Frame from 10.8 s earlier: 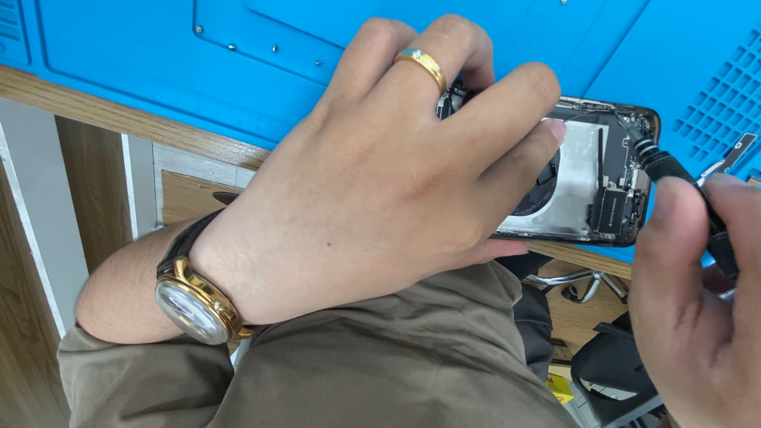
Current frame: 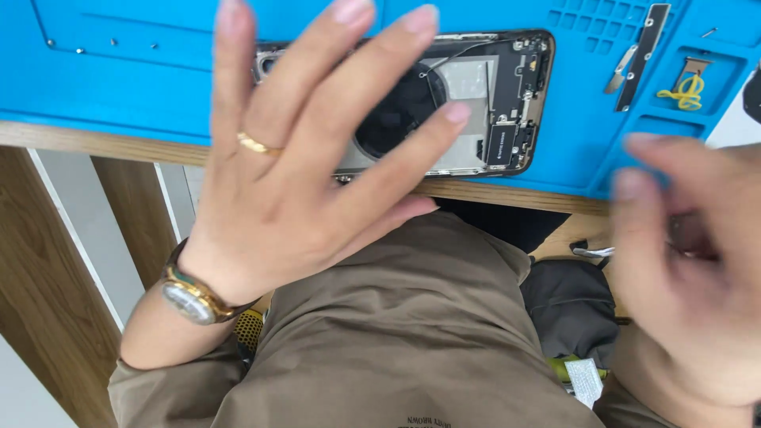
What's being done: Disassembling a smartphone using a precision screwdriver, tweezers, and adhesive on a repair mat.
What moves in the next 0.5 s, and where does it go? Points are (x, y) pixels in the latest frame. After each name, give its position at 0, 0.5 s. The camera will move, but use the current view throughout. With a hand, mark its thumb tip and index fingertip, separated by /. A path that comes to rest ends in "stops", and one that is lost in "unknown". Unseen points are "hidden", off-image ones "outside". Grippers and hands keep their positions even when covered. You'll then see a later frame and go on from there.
opened smartphone chassis: (402, 105) (382, 108)
left hand: (452, 179)/(458, 110) (440, 122)/(451, 85)
right hand: (588, 172)/(598, 131) (520, 161)/(506, 115)

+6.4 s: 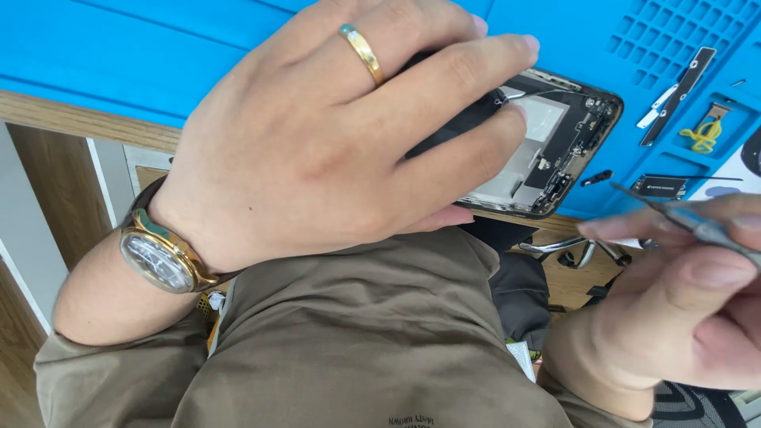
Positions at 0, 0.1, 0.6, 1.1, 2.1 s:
opened smartphone chassis: (505, 137) (505, 132) (496, 122) (484, 130) (498, 185)
silver precision screwdriver: (696, 224) (687, 213) (674, 209) (658, 213) (659, 211)
left hand: (494, 116)/(494, 116) (492, 114)/(494, 116) (476, 103)/(476, 111) (468, 102)/(468, 111) (513, 295)/(526, 167)
right hand: (727, 259)/(700, 231) (692, 225)/(698, 199) (656, 206)/(671, 187) (639, 207)/(659, 189) (647, 258)/(688, 155)

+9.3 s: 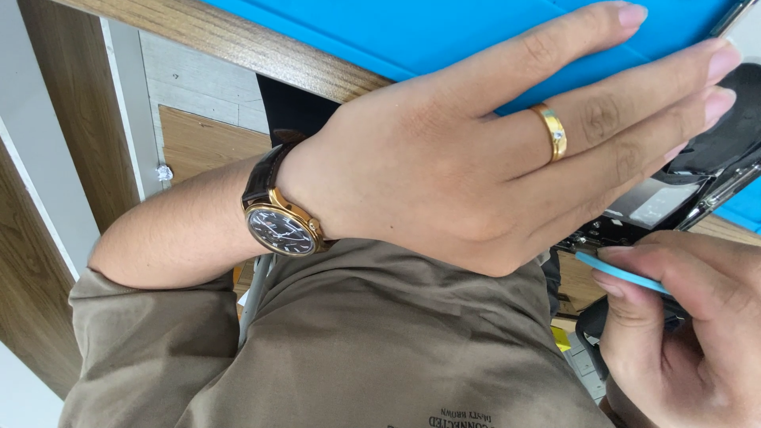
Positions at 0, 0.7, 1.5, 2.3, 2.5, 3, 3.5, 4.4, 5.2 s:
opened smartphone chassis: (713, 149) (709, 147) (678, 143) (690, 125) (674, 132) (684, 114) (734, 94) (723, 98) (728, 96)
light blue pry tool: (618, 272) (609, 279) (584, 289) (618, 268) (605, 270) (567, 284) (659, 276) (618, 262) (625, 275)
left hand: (486, 69)/(568, 39) (503, 72)/(578, 40) (516, 56)/(579, 22) (535, 60)/(596, 22) (532, 54)/(591, 17) (541, 57)/(595, 15) (563, 71)/(617, 27) (583, 87)/(639, 33) (596, 88)/(643, 29)
right hand: (622, 260)/(621, 245) (615, 246)/(598, 234) (582, 277)/(596, 249) (588, 242)/(606, 230) (590, 230)/(600, 231) (571, 287)/(588, 247) (633, 252)/(635, 259) (601, 250)/(614, 233) (620, 270)/(625, 248)

